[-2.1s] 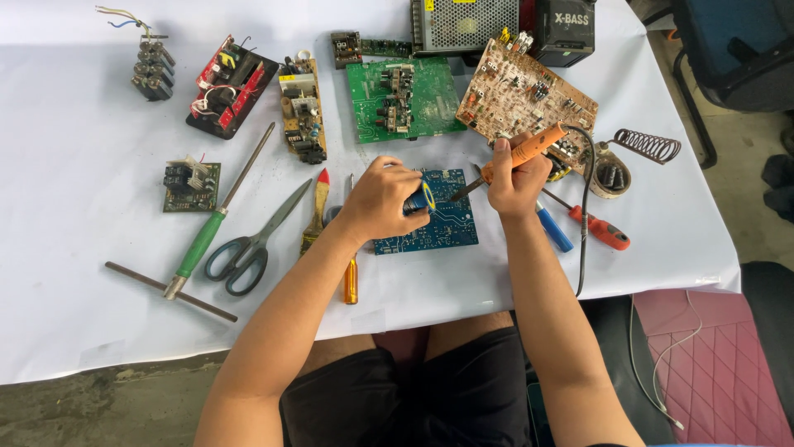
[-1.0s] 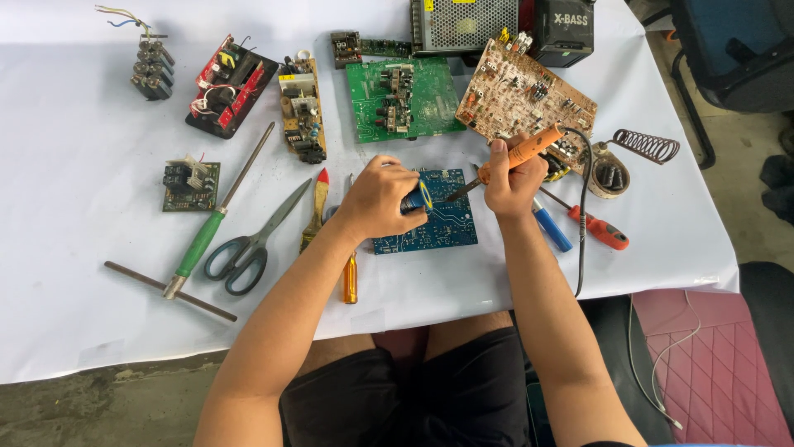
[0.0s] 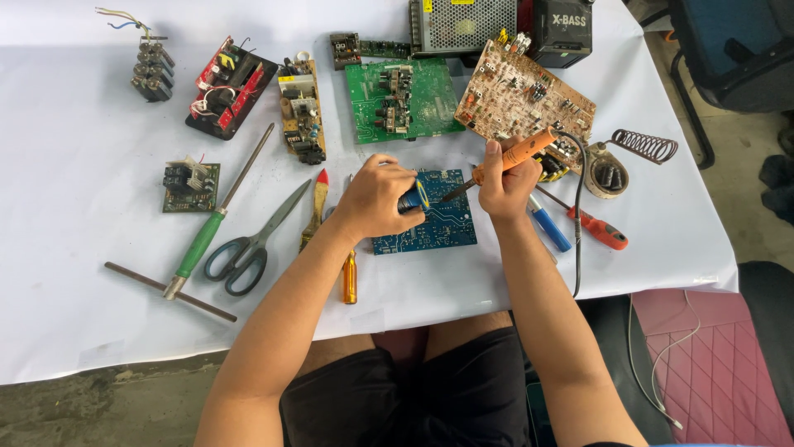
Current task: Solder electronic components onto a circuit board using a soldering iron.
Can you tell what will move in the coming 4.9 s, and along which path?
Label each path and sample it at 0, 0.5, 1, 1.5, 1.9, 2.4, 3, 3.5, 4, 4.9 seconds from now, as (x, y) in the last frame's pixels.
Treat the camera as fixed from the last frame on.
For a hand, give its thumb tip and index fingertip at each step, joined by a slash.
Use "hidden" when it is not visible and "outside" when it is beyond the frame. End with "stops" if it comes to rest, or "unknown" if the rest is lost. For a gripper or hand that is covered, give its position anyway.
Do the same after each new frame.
orange soldering iron: (507, 158) (506, 157) (504, 157) (503, 158) (512, 158) (530, 157) (525, 157) stops
left hand: (428, 207)/(411, 200) (426, 207)/(410, 199) (423, 205)/(407, 196) (423, 206)/(406, 197) (428, 206)/(410, 197) (439, 212)/(419, 203) (446, 215)/(422, 206) stops
right hand: (500, 143)/(491, 163) (497, 145)/(487, 167) (495, 145)/(486, 166) (495, 145)/(487, 165) (505, 143)/(495, 163) (522, 141)/(507, 164) (514, 141)/(505, 163) stops

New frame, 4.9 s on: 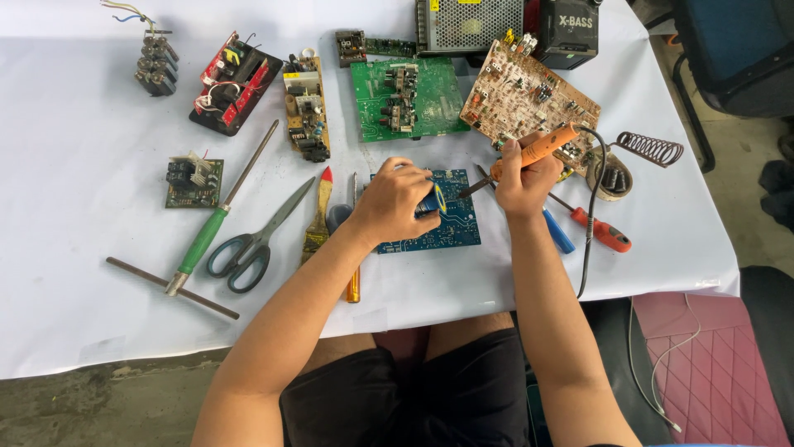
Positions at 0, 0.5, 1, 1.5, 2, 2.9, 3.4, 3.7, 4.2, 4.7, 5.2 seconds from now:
orange soldering iron: (527, 154) (527, 155) (524, 155) (520, 155) (521, 156) (518, 156) stops
left hand: (449, 212)/(425, 204) (447, 211)/(423, 203) (445, 212)/(422, 204) (443, 210)/(422, 203) (439, 209)/(419, 203) (441, 210)/(421, 204) (436, 211)/(420, 202) stops
right hand: (517, 141)/(509, 160) (517, 141)/(509, 158) (516, 141)/(508, 160) (512, 141)/(503, 161) (512, 142)/(501, 161) (512, 142)/(501, 163) (511, 143)/(503, 162) (509, 142)/(499, 162) (501, 148)/(494, 165) stops

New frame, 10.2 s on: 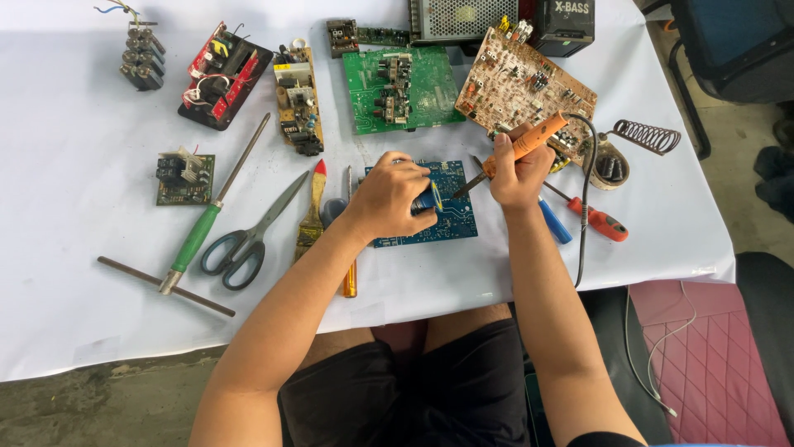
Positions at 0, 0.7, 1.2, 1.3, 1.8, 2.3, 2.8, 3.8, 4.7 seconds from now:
orange soldering iron: (519, 148) (521, 146) (516, 146) (515, 144) (511, 146) (509, 148) (507, 149) (495, 148) (491, 149)
blue and yellow solder spool: (426, 197) (425, 196) (393, 174) (390, 172) (385, 180) (385, 186) stops
left hand: (444, 210)/(423, 199) (442, 208)/(420, 198) (410, 183)/(391, 175) (408, 182)/(389, 171) (408, 192)/(387, 183) (405, 199)/(390, 188) (404, 201)/(393, 188) (406, 200)/(388, 195) (403, 204)/(376, 198)
right hand: (509, 133)/(502, 155) (509, 133)/(503, 154) (505, 132)/(497, 153) (506, 131)/(498, 152) (505, 132)/(492, 152) (501, 135)/(490, 152) (498, 135)/(483, 148) (495, 139)/(469, 156) (488, 143)/(468, 154)

